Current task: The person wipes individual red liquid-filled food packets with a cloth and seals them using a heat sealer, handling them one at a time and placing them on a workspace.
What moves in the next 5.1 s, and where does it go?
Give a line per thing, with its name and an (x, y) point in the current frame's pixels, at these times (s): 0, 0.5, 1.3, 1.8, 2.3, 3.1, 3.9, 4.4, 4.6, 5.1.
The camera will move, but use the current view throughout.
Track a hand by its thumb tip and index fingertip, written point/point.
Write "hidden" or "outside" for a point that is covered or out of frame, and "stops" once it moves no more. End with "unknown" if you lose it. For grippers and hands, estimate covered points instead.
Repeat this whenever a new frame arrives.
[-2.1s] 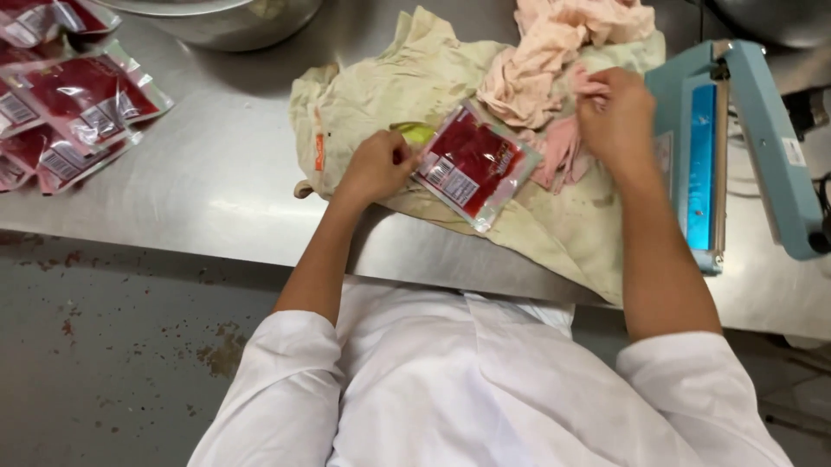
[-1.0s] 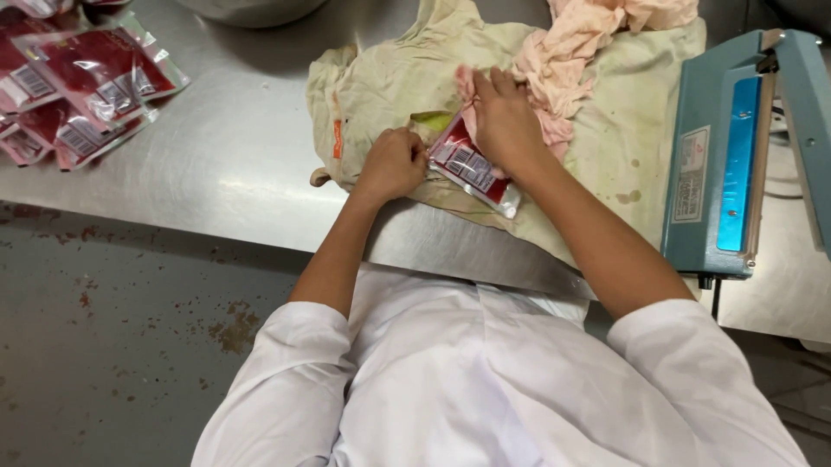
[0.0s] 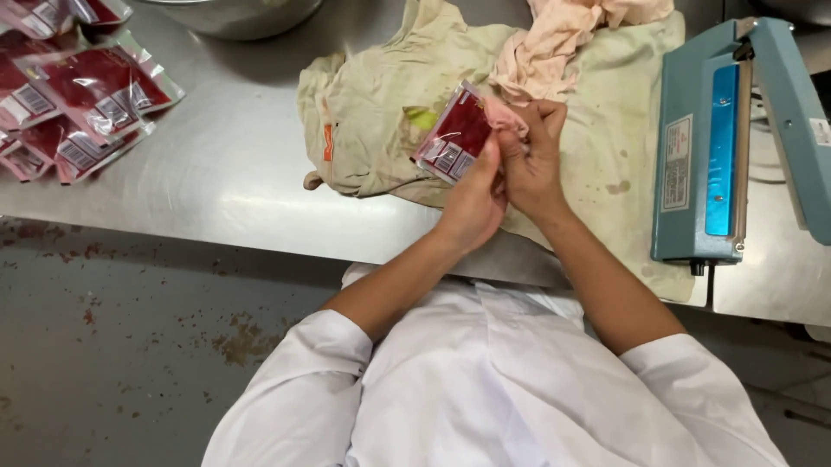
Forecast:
red liquid-filled packet: (461, 135) (454, 160) (468, 141) (475, 129) (472, 130) (467, 130) (467, 136) (467, 135) (471, 133) (406, 183)
small pink wiping cloth: (506, 117) (468, 119) (533, 137) (610, 143) (568, 159) (568, 145) (568, 154) (554, 155) (530, 149) (537, 139)
left hand: (492, 139)/(512, 121) (416, 160)/(409, 162) (436, 163)/(431, 144) (488, 193)/(485, 192) (491, 187)/(484, 190) (500, 200)/(485, 193) (489, 206)/(491, 203) (492, 208)/(492, 207) (492, 204)/(493, 202) (337, 103)/(331, 104)
right hand: (502, 130)/(504, 106) (440, 135)/(437, 121) (521, 158)/(519, 134) (570, 181)/(583, 156) (529, 190)/(519, 174) (523, 173)/(516, 149) (523, 178)/(506, 162) (527, 175)/(508, 157) (536, 148)/(520, 127) (568, 132)/(552, 100)

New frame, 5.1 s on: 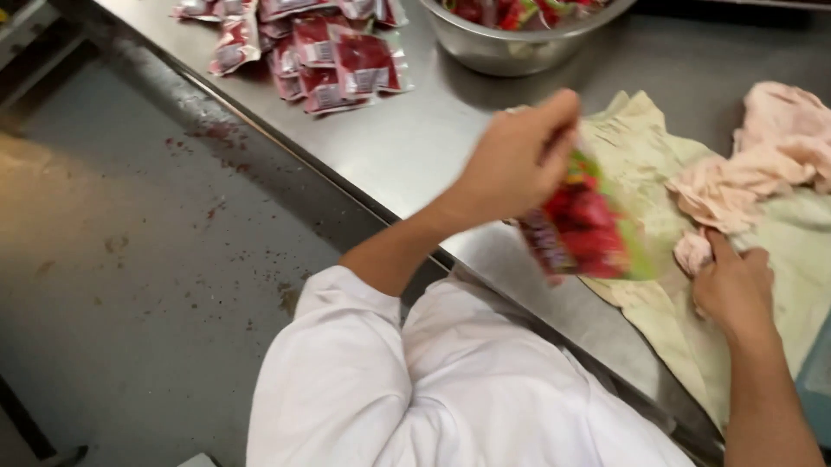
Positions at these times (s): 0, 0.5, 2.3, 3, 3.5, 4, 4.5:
red liquid-filled packet: hidden hidden (654, 27) (637, 232) (641, 233) (634, 236) (634, 232)
small pink wiping cloth: (695, 252) (704, 252) (728, 262) (764, 251) (764, 251) (764, 251) (752, 265)
right hand: (718, 267)/(712, 232) (735, 265)/(729, 235) (725, 267)/(746, 251) (662, 240)/(665, 240) (689, 255)/(693, 261) (682, 260)/(685, 264) (726, 267)/(734, 259)

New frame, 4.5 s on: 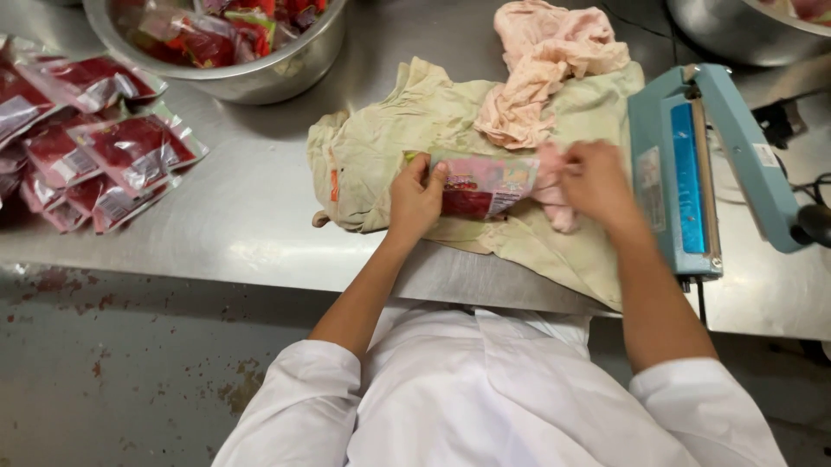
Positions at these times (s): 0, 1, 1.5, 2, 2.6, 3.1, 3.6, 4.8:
red liquid-filled packet: (478, 184) (430, 181) (437, 189) (443, 197) (448, 185) (446, 199) (478, 194) (657, 215)
small pink wiping cloth: (556, 185) (463, 207) (453, 190) (478, 206) (483, 184) (464, 214) (548, 188) (575, 137)
left hand: (437, 166)/(439, 174) (434, 169)/(438, 172) (452, 182)/(447, 177) (435, 182)/(435, 189) (441, 184)/(443, 186) (441, 179)/(441, 183) (452, 178)/(452, 178) (631, 213)/(625, 202)
right hand: (559, 173)/(562, 162) (479, 185)/(467, 176) (449, 224)/(437, 140) (529, 198)/(508, 189) (460, 198)/(470, 117) (478, 198)/(474, 192) (581, 174)/(562, 169) (717, 224)/(741, 232)

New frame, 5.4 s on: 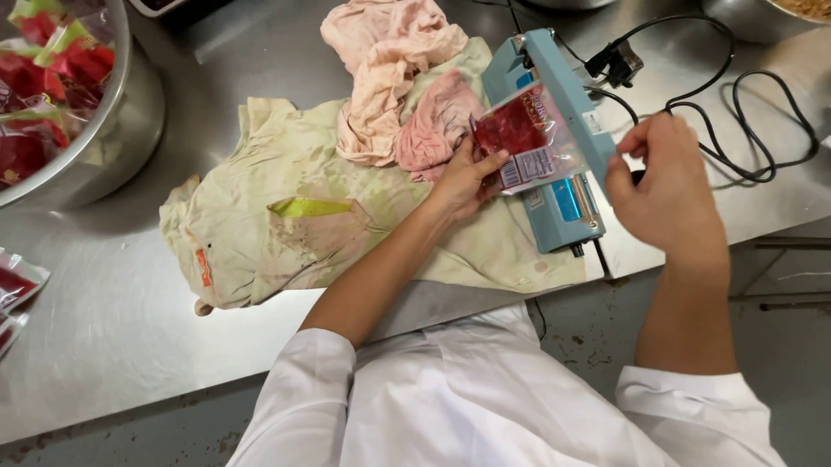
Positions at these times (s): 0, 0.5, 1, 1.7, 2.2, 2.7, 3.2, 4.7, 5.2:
red liquid-filled packet: (526, 139) (519, 143) (518, 145) (519, 143) (517, 139) (523, 137) (518, 130) (362, 196) (349, 175)
small pink wiping cloth: (438, 125) (438, 125) (438, 125) (438, 125) (438, 125) (438, 125) (438, 125) (320, 138) (358, 141)
blue heat sealer with lever: (556, 136) (549, 135) (553, 140) (549, 138) (550, 140) (551, 144) (555, 127) (535, 102) (535, 102)
left hand: (505, 150)/(495, 132) (508, 156)/(494, 136) (507, 156)/(494, 138) (506, 155)/(495, 139) (491, 139)/(490, 127) (502, 150)/(498, 123) (506, 148)/(490, 122) (305, 192)/(307, 196) (306, 200)/(304, 203)
right hand: (619, 163)/(627, 152) (601, 199)/(601, 195) (605, 197)/(601, 195) (605, 199)/(601, 197) (601, 201)/(597, 198) (603, 200)/(598, 196) (632, 155)/(617, 150) (325, 167)/(321, 154) (361, 160)/(370, 132)

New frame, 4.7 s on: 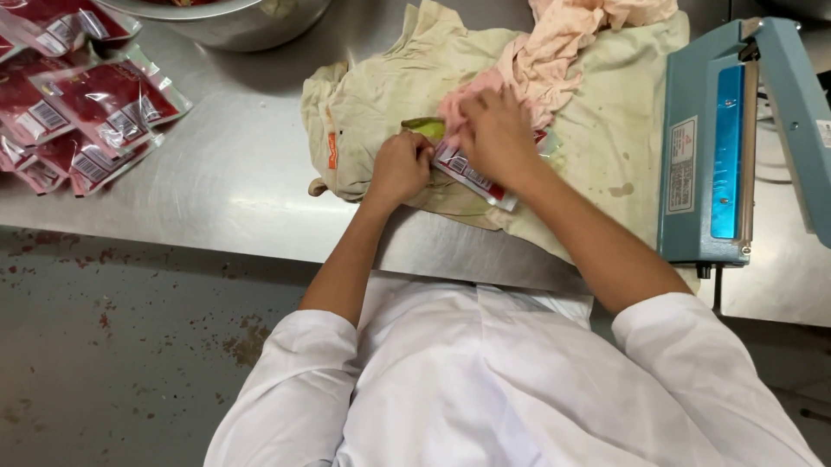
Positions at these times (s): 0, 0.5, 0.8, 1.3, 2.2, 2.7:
red liquid-filled packet: (483, 175) (481, 150) (473, 168) (481, 134) stops
small pink wiping cloth: (474, 104) (516, 122) (453, 119) (475, 157) (561, 113) (569, 213)
left hand: (431, 151)/(429, 155) (430, 160)/(425, 161) (425, 162)/(422, 162) (418, 153)/(415, 158) (505, 198)/(491, 181) (485, 195)/(479, 186)
right hand: (463, 135)/(464, 120) (508, 142)/(530, 116) (465, 144)/(456, 130) (458, 193)/(456, 178) (561, 133)/(554, 115) (535, 231)/(553, 224)

